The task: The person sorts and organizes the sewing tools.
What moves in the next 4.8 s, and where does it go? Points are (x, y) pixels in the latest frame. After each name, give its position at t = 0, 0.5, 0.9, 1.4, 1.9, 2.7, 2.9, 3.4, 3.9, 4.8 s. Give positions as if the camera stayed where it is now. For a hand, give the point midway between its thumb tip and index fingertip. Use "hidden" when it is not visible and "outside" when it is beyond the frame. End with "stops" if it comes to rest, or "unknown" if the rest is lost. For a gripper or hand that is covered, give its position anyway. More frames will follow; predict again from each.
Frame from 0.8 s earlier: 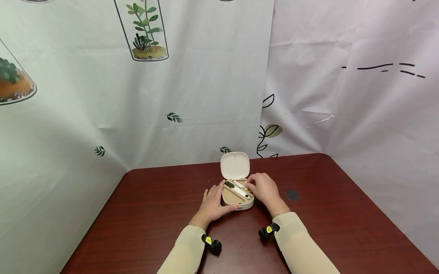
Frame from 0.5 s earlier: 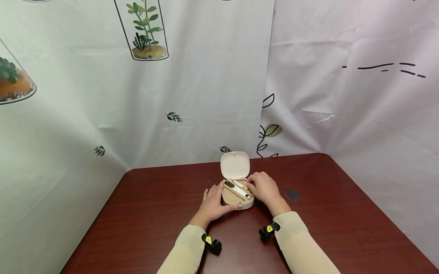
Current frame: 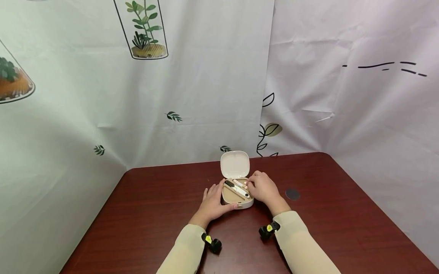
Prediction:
small round needle case: (293, 194) (293, 194) (292, 194) (290, 193) (283, 188) (270, 181) (262, 181) (242, 184) (234, 192) (228, 197)
right hand: (246, 187) (251, 180) (279, 187) (287, 198) (287, 191) (270, 178) (261, 177) (240, 180) (231, 188) (226, 195)

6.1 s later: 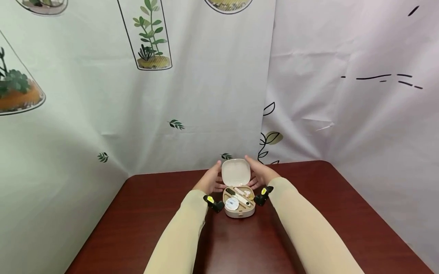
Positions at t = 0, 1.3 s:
white sewing kit box with hinged lid: (237, 189) (238, 198)
left hand: (218, 166) (226, 194)
right hand: (241, 165) (238, 196)

